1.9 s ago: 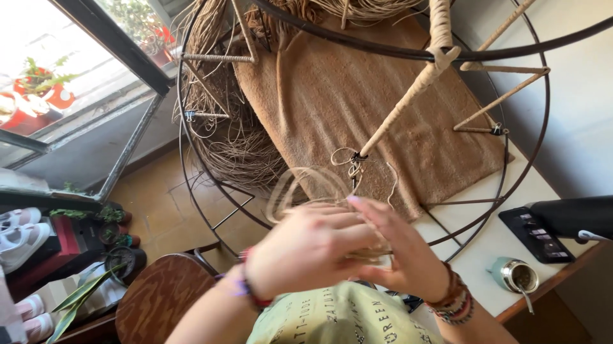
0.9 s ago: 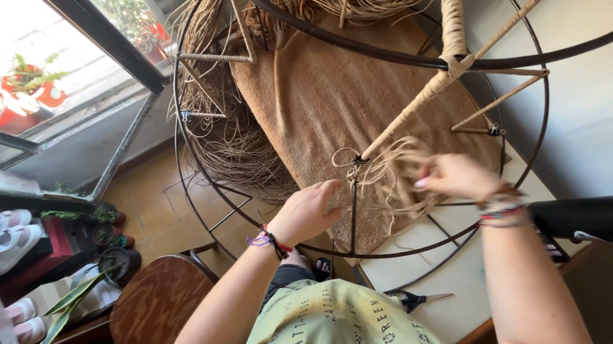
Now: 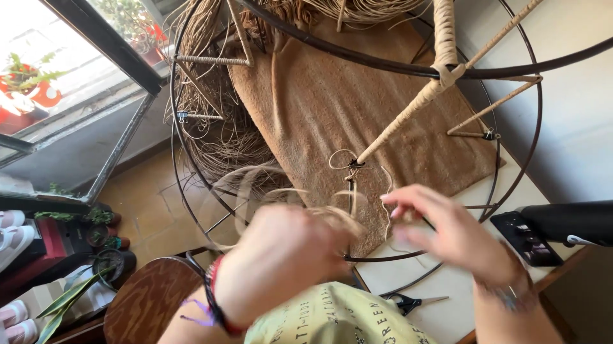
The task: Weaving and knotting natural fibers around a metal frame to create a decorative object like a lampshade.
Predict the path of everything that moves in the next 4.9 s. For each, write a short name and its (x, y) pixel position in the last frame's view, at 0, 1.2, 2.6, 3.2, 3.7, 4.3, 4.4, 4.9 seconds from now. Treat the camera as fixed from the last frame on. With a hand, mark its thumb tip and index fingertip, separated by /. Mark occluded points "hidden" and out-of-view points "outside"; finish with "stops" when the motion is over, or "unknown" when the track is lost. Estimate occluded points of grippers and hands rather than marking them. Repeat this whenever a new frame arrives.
loose bundle of tan fiber cord: (292, 208) (317, 187) (320, 212) (418, 213) (333, 149) (265, 212) (288, 236) (412, 198)
left hand: (347, 266)/(330, 244) (324, 204)/(322, 155) (348, 247)/(344, 257) (426, 255)/(419, 205) (335, 187)/(321, 125) (270, 226)/(284, 217) (311, 259)/(331, 256) (366, 199)/(388, 174)
right hand: (397, 234)/(384, 198) (317, 182)/(311, 168) (392, 219)/(376, 189) (419, 206)/(402, 194) (334, 154)/(330, 131) (401, 177)/(388, 160) (407, 237)/(388, 195) (432, 197)/(425, 187)

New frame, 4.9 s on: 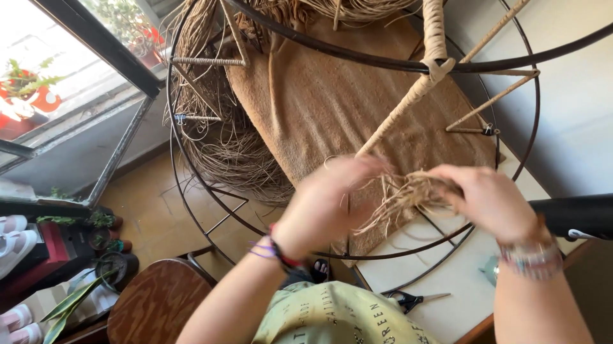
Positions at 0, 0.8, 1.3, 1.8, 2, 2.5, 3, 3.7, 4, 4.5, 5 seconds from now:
loose bundle of tan fiber cord: (412, 194) (266, 175) (414, 239) (413, 185) (366, 169) (306, 188) (421, 236) (339, 135) (337, 142) (342, 151) (340, 164)
black binder clip: (351, 161) (351, 161) (351, 161) (351, 161) (351, 161) (351, 161) (351, 161) (351, 161) (351, 161) (371, 152) (364, 141)
left hand: (365, 196)/(385, 170) (277, 179)/(288, 176) (404, 247)/(421, 221) (355, 217)/(369, 183) (319, 189)/(317, 158) (285, 192)/(297, 184) (402, 238)/(417, 215) (339, 171)/(335, 160) (342, 174)/(334, 174) (337, 175)/(332, 179) (351, 210)/(346, 218)
right hand: (432, 192)/(425, 183) (358, 147)/(345, 132) (410, 281)/(408, 193) (436, 187)/(435, 184) (379, 185)/(383, 174) (365, 185)/(359, 166) (416, 249)/(407, 196) (361, 134)/(351, 129) (369, 143)/(342, 130) (373, 162)/(374, 148) (364, 187)/(355, 180)

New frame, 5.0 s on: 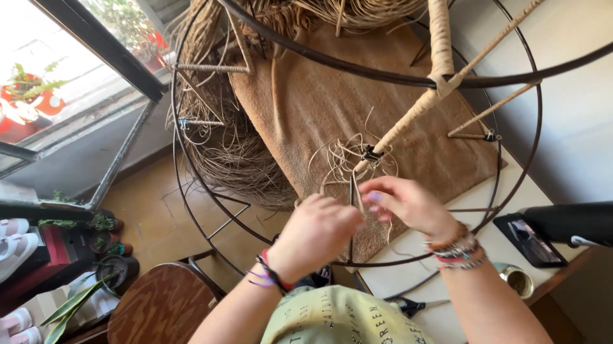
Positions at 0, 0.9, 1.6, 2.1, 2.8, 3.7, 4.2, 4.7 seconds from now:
loose bundle of tan fiber cord: (347, 170) (306, 211) (304, 196) (284, 187) (289, 194) (393, 267) (373, 211) (356, 216)
left hand: (359, 217)/(353, 225) (322, 189)/(309, 187) (336, 196)/(332, 194) (272, 139)/(267, 153) (312, 219)/(277, 212) (405, 298)/(390, 292) (409, 231)/(405, 203) (354, 170)/(355, 164)
right hand: (371, 193)/(361, 186) (372, 176)/(360, 172) (407, 160)/(403, 161) (420, 163)/(417, 169) (416, 169)/(412, 177) (417, 167)/(412, 171) (419, 143)/(416, 148) (343, 124)/(355, 132)

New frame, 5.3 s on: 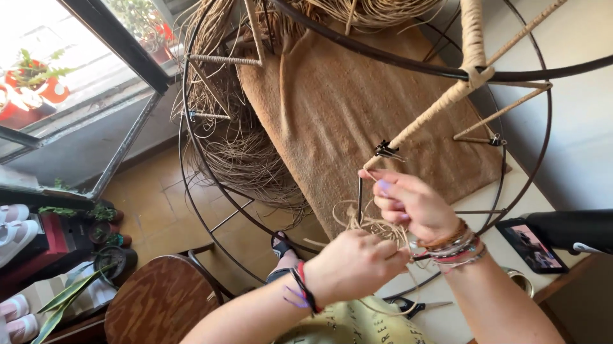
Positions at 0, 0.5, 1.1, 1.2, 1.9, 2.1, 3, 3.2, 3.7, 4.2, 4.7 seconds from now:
loose bundle of tan fiber cord: (374, 229) (285, 199) (341, 229) (341, 237) (343, 249) (339, 252) (339, 224) (351, 233) (364, 223) (360, 221) (351, 228)
left hand: (401, 258)/(394, 256) (225, 136)/(231, 166) (359, 170)/(358, 163) (350, 179)/(343, 182) (334, 200)/(322, 209) (338, 195)/(326, 210) (302, 163)/(308, 153) (349, 189)/(349, 161) (352, 182)/(346, 183) (378, 239)/(374, 239) (355, 194)/(351, 190)
right hand: (379, 189)/(361, 178) (378, 175)/(366, 172) (354, 141)/(356, 147) (358, 152)/(356, 152) (368, 178)/(357, 174) (368, 180)/(357, 178) (372, 180)/(362, 178) (393, 163)/(392, 163) (368, 147)/(365, 140) (377, 191)/(365, 183) (380, 189)/(373, 187)

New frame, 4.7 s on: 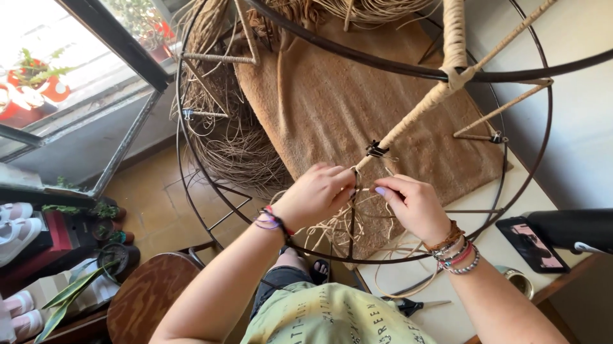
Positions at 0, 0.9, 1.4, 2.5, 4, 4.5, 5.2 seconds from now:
loose bundle of tan fiber cord: (350, 227) (360, 230) (349, 227) (357, 228) (344, 245) (352, 240) (349, 250)
left hand: (353, 193)/(349, 189) (366, 188)/(367, 160) (378, 262)/(388, 254) (356, 225)/(346, 228) (351, 210)/(341, 211) (395, 264)/(387, 226) (354, 185)/(366, 162)
right hand: (379, 187)/(371, 186) (352, 149)/(355, 147) (374, 212)/(356, 194) (381, 188)/(375, 184) (359, 188)/(356, 181) (377, 196)/(383, 200) (365, 145)/(374, 150)

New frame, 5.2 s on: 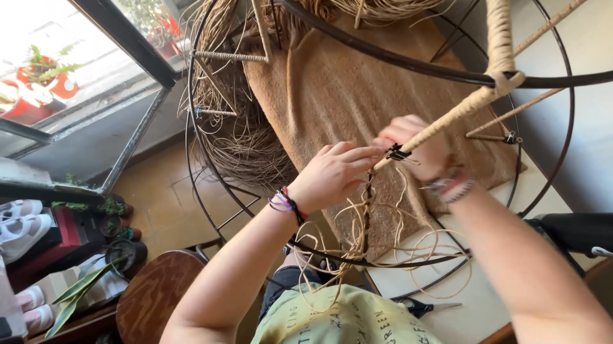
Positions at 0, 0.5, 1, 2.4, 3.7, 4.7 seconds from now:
black binder clip: (397, 153) (397, 153) (397, 153) (397, 153) (413, 157) (370, 171)
left hand: (365, 182)/(378, 160) (359, 180)/(385, 162) (363, 181)/(360, 165) (374, 189)/(375, 160) (372, 183)/(356, 180) (366, 188)/(357, 185)
right hand: (376, 142)/(386, 147) (376, 152)/(387, 153) (355, 182)/(370, 182) (387, 169)/(394, 170) (412, 167)/(417, 155) (375, 171)/(366, 154)

